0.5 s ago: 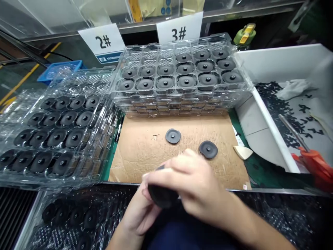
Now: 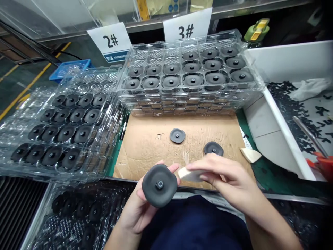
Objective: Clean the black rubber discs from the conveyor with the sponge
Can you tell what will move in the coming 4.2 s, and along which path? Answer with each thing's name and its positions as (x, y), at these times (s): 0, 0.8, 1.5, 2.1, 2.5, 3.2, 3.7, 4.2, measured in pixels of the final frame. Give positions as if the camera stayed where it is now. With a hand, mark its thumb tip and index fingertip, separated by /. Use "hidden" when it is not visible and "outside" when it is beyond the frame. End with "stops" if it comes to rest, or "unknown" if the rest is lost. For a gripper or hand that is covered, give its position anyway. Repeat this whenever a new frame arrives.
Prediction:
black rubber disc: (159, 185) (162, 195) (157, 188) (148, 177) (150, 181) (152, 184) stops
cream wedge sponge: (191, 174) (162, 181) (155, 169) (181, 176) (179, 174) (179, 180) (180, 171) (180, 174)
left hand: (145, 188)/(163, 164) (145, 196)/(164, 171) (145, 191)/(159, 178) (128, 182)/(151, 160) (129, 188)/(152, 163) (132, 190)/(154, 165) (133, 188)/(155, 165) (135, 188)/(156, 165)
right hand: (200, 173)/(186, 170) (181, 190)/(160, 189) (169, 177)/(152, 177) (187, 175)/(178, 170) (184, 175)/(176, 169) (180, 181)/(172, 176) (186, 172)/(178, 165) (185, 174)/(177, 167)

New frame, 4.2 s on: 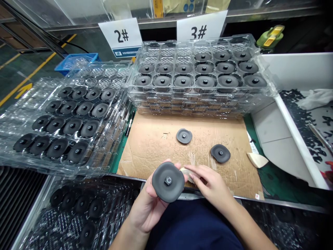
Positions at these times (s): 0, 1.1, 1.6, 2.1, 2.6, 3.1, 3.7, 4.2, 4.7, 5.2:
black rubber disc: (168, 182) (165, 170) (176, 168) (185, 175) (177, 173) (176, 159) (189, 173) (170, 160) (156, 149) (145, 141)
cream wedge sponge: (188, 174) (184, 178) (172, 177) (173, 184) (215, 166) (166, 162) (209, 153) (196, 148) (176, 124) (163, 136)
left hand: (150, 186)/(167, 164) (153, 168)/(162, 154) (163, 175)/(169, 158) (186, 186)/(187, 170) (168, 177)/(175, 156) (173, 175)/(174, 158) (172, 174)/(187, 155) unknown
right hand: (193, 175)/(184, 168) (189, 177)/(180, 170) (187, 185)/(177, 167) (181, 194)/(163, 180) (217, 168)/(211, 157) (187, 190)/(170, 173) (212, 154)/(203, 146) (219, 150)/(200, 143) (182, 129)/(169, 131) (175, 156)/(166, 153)

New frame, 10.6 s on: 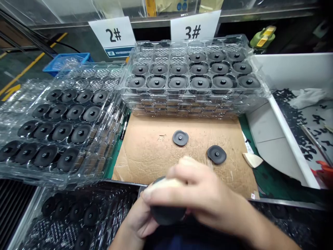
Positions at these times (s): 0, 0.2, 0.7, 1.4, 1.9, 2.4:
black rubber disc: (168, 203) (167, 197) (168, 191) (159, 179) (152, 183) (153, 189)
cream wedge sponge: (164, 186) (185, 158) (156, 192) (142, 194) (179, 186) (177, 167)
left hand: (168, 188)/(180, 188) (162, 192)/(178, 177) (166, 188)/(172, 173) (148, 190)/(156, 168) (143, 192)/(149, 164) (139, 195)/(150, 166)
right hand: (172, 190)/(156, 189) (192, 162)/(179, 154) (183, 182)/(163, 176) (164, 206)/(147, 189) (185, 186)/(172, 177) (188, 169)/(180, 163)

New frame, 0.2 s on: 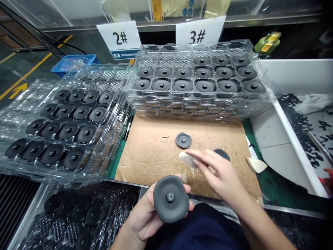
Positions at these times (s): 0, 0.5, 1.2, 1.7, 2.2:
black rubber disc: (171, 199) (172, 192) (163, 181) (156, 184) (157, 190)
cream wedge sponge: (189, 160) (161, 193) (148, 196) (184, 189) (180, 168)
left hand: (166, 194)/(181, 179) (169, 190)/(175, 175) (152, 191)/(159, 169) (147, 193)/(152, 165) (143, 197)/(154, 167)
right hand: (195, 164)/(182, 156) (187, 184)/(167, 177) (169, 208)/(152, 190) (189, 189)/(176, 179) (190, 171)/(182, 164)

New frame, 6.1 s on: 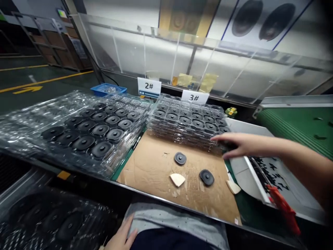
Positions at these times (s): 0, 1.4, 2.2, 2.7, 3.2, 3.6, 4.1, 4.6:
cream wedge sponge: (177, 180) (176, 178) (178, 165) (179, 149) (185, 165) (186, 163) (179, 177) (183, 164)
black rubber disc: (229, 145) (148, 165) (168, 167) (170, 175) (179, 183) (179, 185) (172, 178) (171, 175)
left hand: (132, 231)/(135, 217) (141, 163)/(147, 159) (170, 168)/(166, 159) (174, 173)/(171, 164) (176, 175)/(179, 173) (169, 175)/(183, 176) (164, 173)/(173, 170) (169, 175)/(169, 168)
right hand: (224, 155)/(212, 140) (176, 188)/(175, 173) (178, 168)/(170, 161) (183, 169)/(174, 159) (189, 172)/(178, 170) (186, 166)/(180, 161) (182, 181)/(177, 173) (184, 173)/(180, 163)

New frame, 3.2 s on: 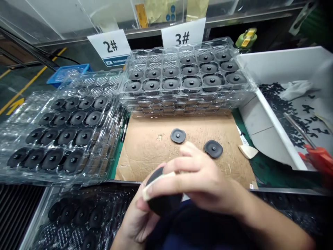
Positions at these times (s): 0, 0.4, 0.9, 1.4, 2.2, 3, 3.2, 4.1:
cream wedge sponge: (157, 185) (176, 154) (178, 160) (172, 157) (143, 194) (166, 179) (155, 169) (132, 166)
black rubber disc: (164, 193) (164, 198) (158, 181) (159, 173) (155, 183) (162, 192) (157, 181) hidden
left hand: (156, 185)/(166, 172) (144, 191)/(173, 175) (143, 181)/(161, 165) (152, 178)/(158, 160) (161, 180)/(170, 170) (165, 182)/(178, 183) (153, 181)/(159, 164) unknown
right hand: (169, 187)/(151, 188) (178, 156)/(168, 151) (182, 163)/(175, 155) (175, 168)/(167, 155) (163, 190)/(142, 191) (174, 187)/(157, 188) (169, 190)/(153, 174) (154, 195)/(138, 177)

